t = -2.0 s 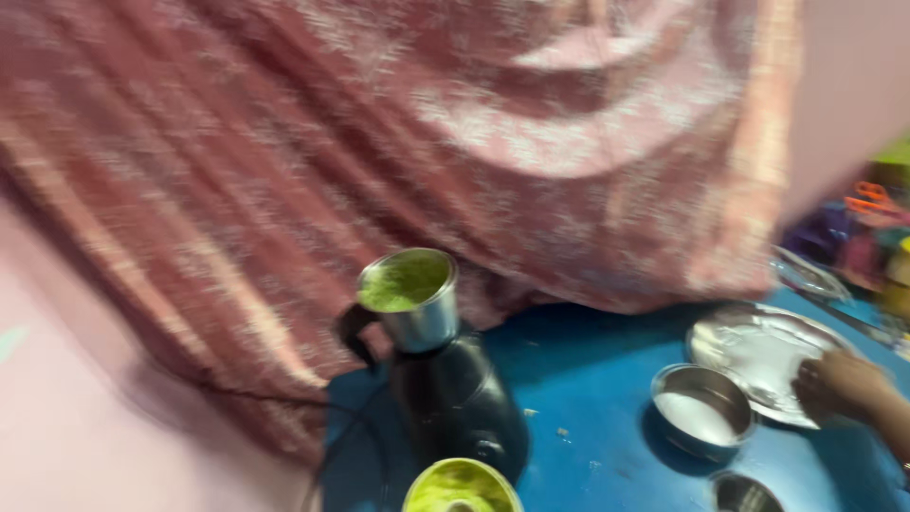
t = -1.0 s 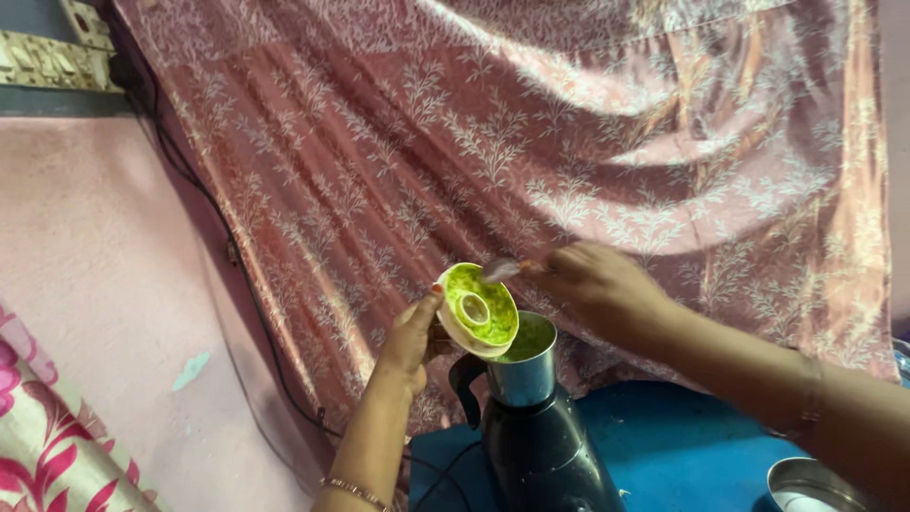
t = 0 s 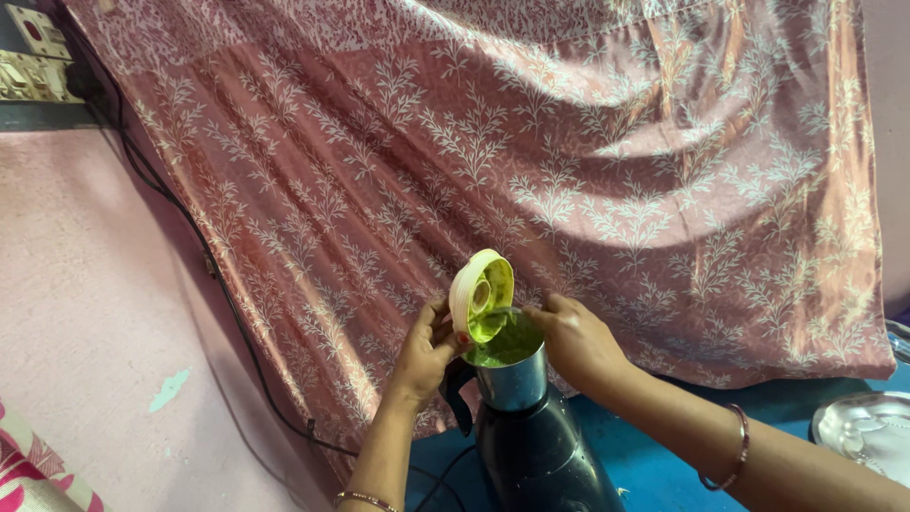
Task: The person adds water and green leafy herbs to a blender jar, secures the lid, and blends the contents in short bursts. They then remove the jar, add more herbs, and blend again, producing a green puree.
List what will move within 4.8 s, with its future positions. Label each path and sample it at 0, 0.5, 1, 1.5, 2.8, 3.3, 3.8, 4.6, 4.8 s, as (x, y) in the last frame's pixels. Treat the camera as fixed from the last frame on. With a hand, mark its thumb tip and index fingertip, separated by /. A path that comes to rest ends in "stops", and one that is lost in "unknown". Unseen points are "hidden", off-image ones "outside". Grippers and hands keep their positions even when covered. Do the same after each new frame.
white blender jar lid: (482, 296) (482, 298) (481, 307) (490, 304) (509, 343) (504, 354) (510, 350) stops
steel spoon: (508, 313) (498, 325) (502, 337) (533, 326) outside outside (841, 462) (863, 477) (863, 477)
left hand: (472, 332)/(462, 299) (469, 341)/(459, 305) (466, 344)/(463, 313) (469, 344)/(464, 309) (481, 363)/(484, 329) (514, 320)/(501, 312) stops
right hand: (550, 327)/(525, 302) (540, 346)/(515, 322) (537, 363)/(505, 337) (562, 345)/(534, 324) outside outside (841, 502)/(828, 460) outside/(559, 506) outside/(547, 465)

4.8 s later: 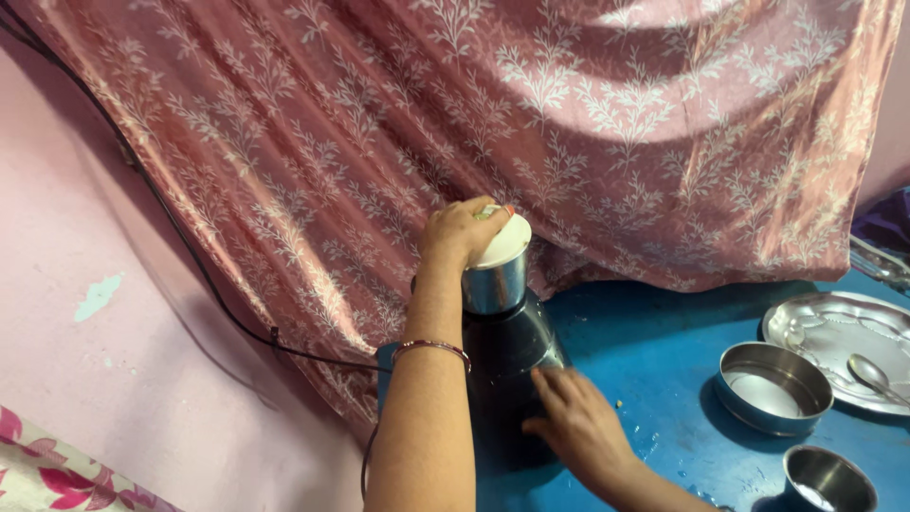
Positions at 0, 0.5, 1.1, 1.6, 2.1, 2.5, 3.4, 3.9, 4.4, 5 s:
left hand: (510, 213)/(492, 203) (512, 215)/(496, 211) (516, 215)/(491, 198) (516, 215)/(491, 198) (516, 214)/(490, 198) (515, 215)/(489, 197) (478, 193)/(477, 196) stops
right hand: (528, 417)/(531, 360) (498, 289)/(504, 236) (506, 283)/(508, 237) unknown

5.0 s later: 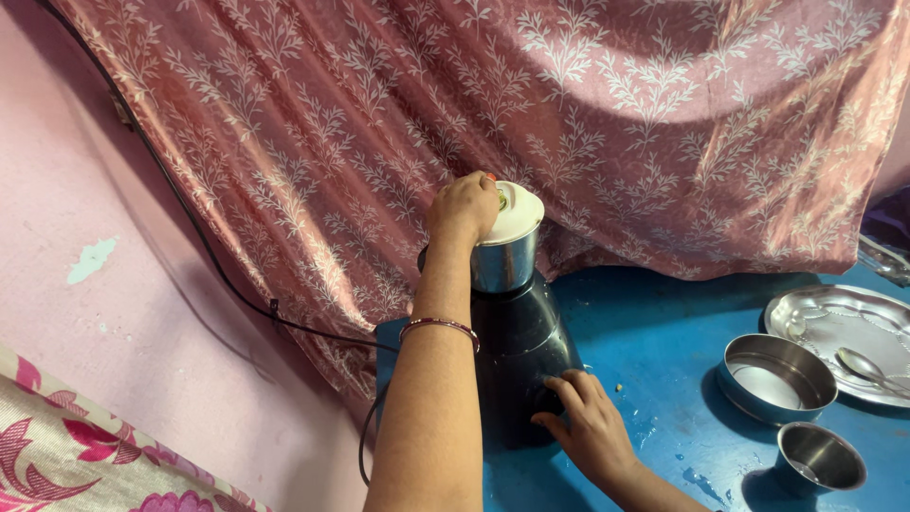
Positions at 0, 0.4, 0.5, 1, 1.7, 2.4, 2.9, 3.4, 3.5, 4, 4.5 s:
steel blender jar with black handle: (503, 257) (503, 257) (503, 257) (503, 257) (503, 257) (503, 257) (504, 253) (501, 252) (500, 252) (535, 255) (636, 410)
white blender jar lid: (508, 212) (507, 210) (508, 212) (508, 213) (511, 215) (495, 215) (494, 211) (488, 208) (487, 208) (530, 194) (634, 364)
left hand: (484, 175)/(484, 177) (484, 175)/(484, 178) (484, 175)/(484, 178) (484, 178)/(484, 180) (487, 179)/(486, 183) (458, 164)/(463, 153) (486, 255)/(452, 201) (488, 244)/(443, 246) (488, 245)/(444, 247) (521, 254)/(479, 250) (629, 407)/(582, 393)
right hand: (536, 419)/(550, 378) (541, 421)/(538, 383) (542, 420)/(538, 382) (541, 424)/(539, 384) (553, 381)/(555, 349) (507, 245)/(493, 212) (524, 259)/(479, 203) (523, 246)/(489, 203) (524, 246)/(491, 202) (576, 250)/(540, 200) (667, 422)/(641, 366)

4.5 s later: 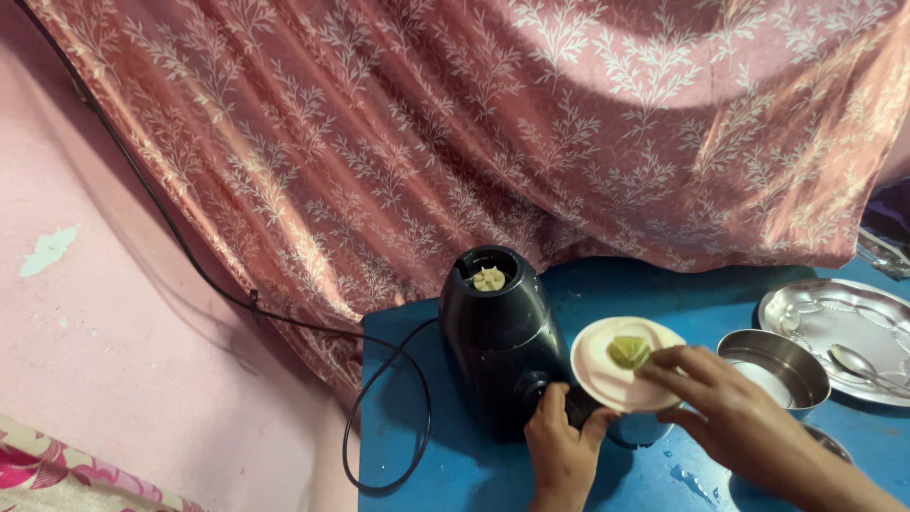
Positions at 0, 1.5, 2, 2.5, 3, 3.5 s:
white blender jar lid: (627, 363) (631, 374) (630, 374) (616, 366) (662, 355) (624, 387)
left hand: (622, 407)/(574, 392) (612, 427)/(574, 374) (610, 428)/(575, 374) (615, 422)/(573, 374) (608, 429)/(566, 375) (585, 404)/(592, 394)
right hand: (661, 423)/(635, 365) (632, 440)/(595, 380) (626, 438)/(594, 381) (626, 412)/(591, 350) (716, 343)/(677, 311) (687, 385)/(643, 357)

